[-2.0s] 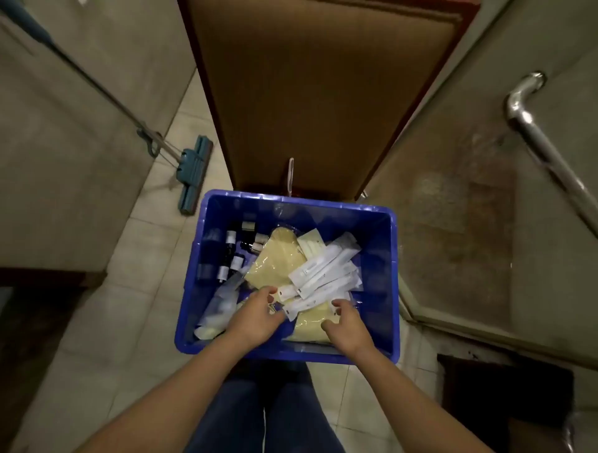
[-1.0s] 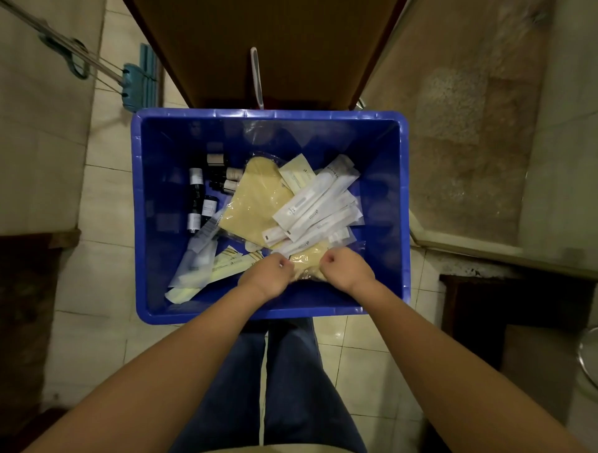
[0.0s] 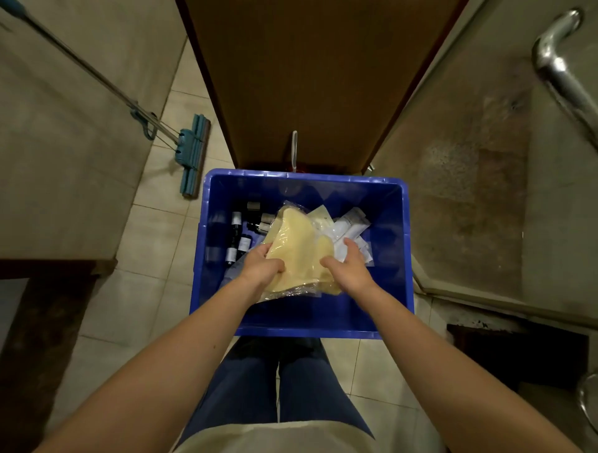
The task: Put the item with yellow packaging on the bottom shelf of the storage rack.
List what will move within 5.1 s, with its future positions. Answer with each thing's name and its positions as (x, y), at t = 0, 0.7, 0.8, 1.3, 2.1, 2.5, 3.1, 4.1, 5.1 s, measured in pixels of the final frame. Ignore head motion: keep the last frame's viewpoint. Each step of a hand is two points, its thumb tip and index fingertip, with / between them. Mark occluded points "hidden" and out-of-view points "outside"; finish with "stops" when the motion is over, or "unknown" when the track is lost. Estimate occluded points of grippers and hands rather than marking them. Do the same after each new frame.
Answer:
yellow mitt in clear wrapper: (301, 254) (302, 241) (302, 241) (309, 244) (334, 251) (371, 277) (457, 449) outside outside
yellow mitt in clear wrapper: (277, 229) (282, 223) (282, 223) (285, 220) (275, 236) (294, 231) (406, 341) hidden hidden
left hand: (283, 267)/(280, 246) (281, 239)/(280, 239) (280, 238)/(280, 236) (283, 235)/(277, 228) (260, 240)/(260, 240) (281, 229)/(288, 211) (399, 354)/(416, 364) outside outside
right hand: (322, 258)/(342, 238) (320, 252)/(326, 238) (320, 252)/(324, 239) (329, 254)/(331, 243) (361, 254)/(360, 234) (402, 285)/(412, 268) outside outside outside

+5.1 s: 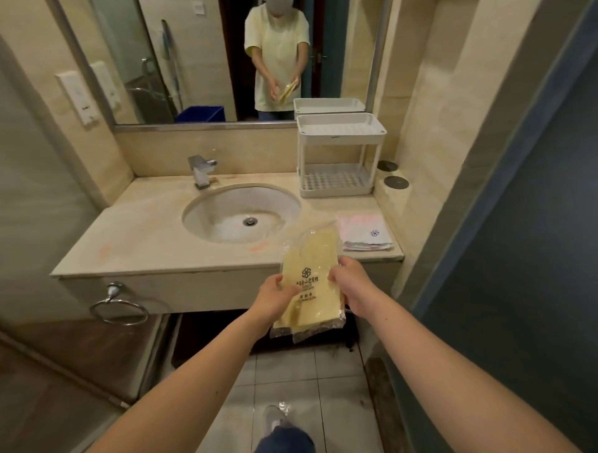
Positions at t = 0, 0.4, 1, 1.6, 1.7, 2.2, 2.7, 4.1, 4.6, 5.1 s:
yellow mitt in clear wrapper: (311, 282) (324, 232) (331, 199) (336, 184) (335, 182) (337, 175) (341, 174) stops
left hand: (300, 286)/(284, 276) (303, 226)/(309, 243) (311, 200)/(302, 183) (317, 192)/(320, 174) (318, 190)/(321, 172) (322, 186)/(321, 169) (331, 183)/(327, 168) (338, 184)/(331, 173) (317, 185)/(308, 174) (266, 198)/(257, 187)
right hand: (331, 278)/(321, 264) (342, 229)/(335, 220) (346, 201)/(355, 179) (351, 196)/(350, 176) (351, 194)/(349, 175) (350, 183)/(345, 166) (352, 178)/(347, 165) (345, 180)/(347, 167) (332, 184)/(336, 170) (280, 194)/(280, 179)

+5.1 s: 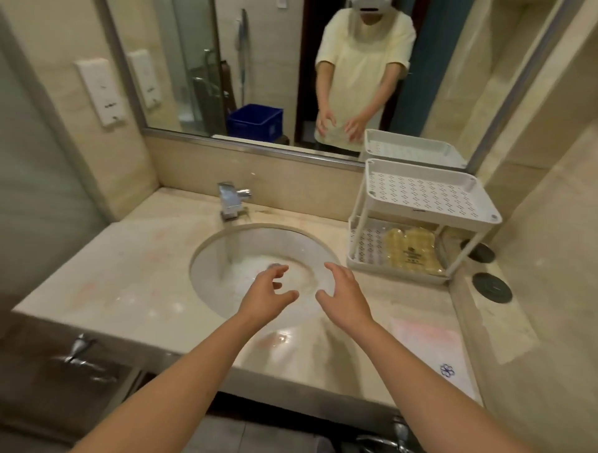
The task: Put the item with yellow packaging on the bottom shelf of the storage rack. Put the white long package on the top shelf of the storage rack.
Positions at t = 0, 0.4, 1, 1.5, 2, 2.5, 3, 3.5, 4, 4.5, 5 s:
left hand: (298, 290)/(290, 267) (223, 304)/(206, 283) (123, 428)/(81, 422) outside unknown
right hand: (320, 290)/(325, 261) (248, 297)/(244, 267) (149, 386)/(124, 354) outside outside unknown

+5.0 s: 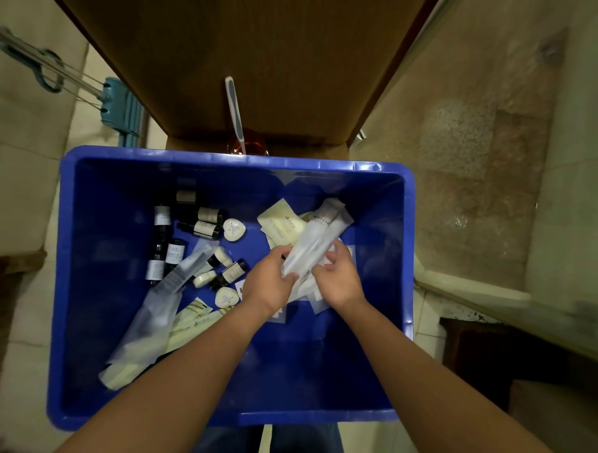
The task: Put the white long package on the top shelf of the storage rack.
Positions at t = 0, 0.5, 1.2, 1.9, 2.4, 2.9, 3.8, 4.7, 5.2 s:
pair of long white packets: (313, 245) (307, 278) (364, 342) outside outside hidden outside outside outside
left hand: (297, 271)/(290, 248) (299, 317)/(299, 294) (355, 396)/(347, 376) outside outside unknown
right hand: (317, 267)/(332, 237) (304, 277)/(318, 260) (380, 371)/(378, 340) outside outside unknown

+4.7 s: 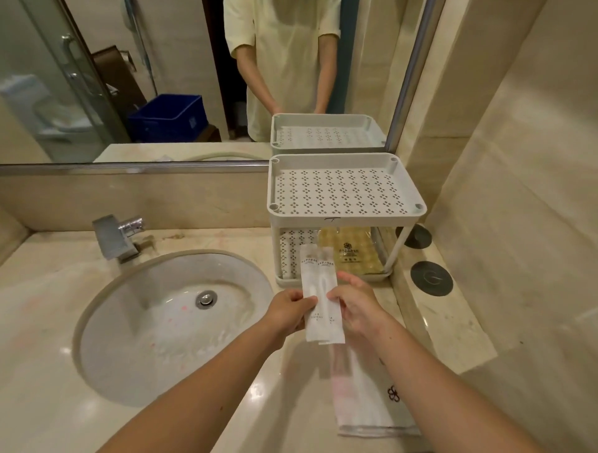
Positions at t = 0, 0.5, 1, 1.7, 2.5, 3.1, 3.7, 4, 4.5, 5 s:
pair of long white packets: (321, 293) (316, 278) (317, 276) (345, 297) (364, 249) (338, 140) (335, 192) (336, 196) (338, 202) (338, 202)
left hand: (314, 299)/(318, 298) (316, 292)/(316, 285) (315, 291)/(314, 283) (340, 310)/(345, 293) (353, 253)/(352, 249) (323, 162)/(323, 165) (317, 188)/(323, 183) (313, 195)/(322, 187) (307, 189)/(310, 174) (183, 224)/(177, 203)
right hand: (328, 298)/(331, 276) (324, 287)/(328, 265) (323, 287)/(325, 276) (338, 288)/(342, 279) (354, 245)/(356, 233) (349, 163)/(352, 157) (350, 205)/(348, 203) (351, 203)/(334, 196) (329, 181)/(323, 160) (210, 207)/(203, 178)

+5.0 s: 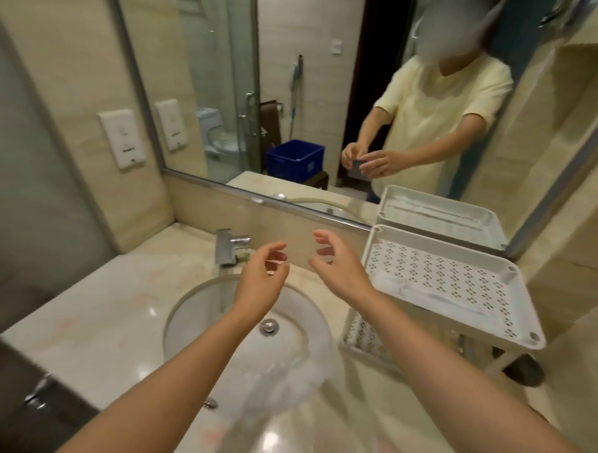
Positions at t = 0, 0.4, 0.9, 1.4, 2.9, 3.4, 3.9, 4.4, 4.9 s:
left hand: (284, 263)/(286, 244) (115, 330)/(111, 306) outside unknown
right hand: (310, 256)/(313, 230) (152, 323)/(157, 285) outside outside outside outside outside outside outside

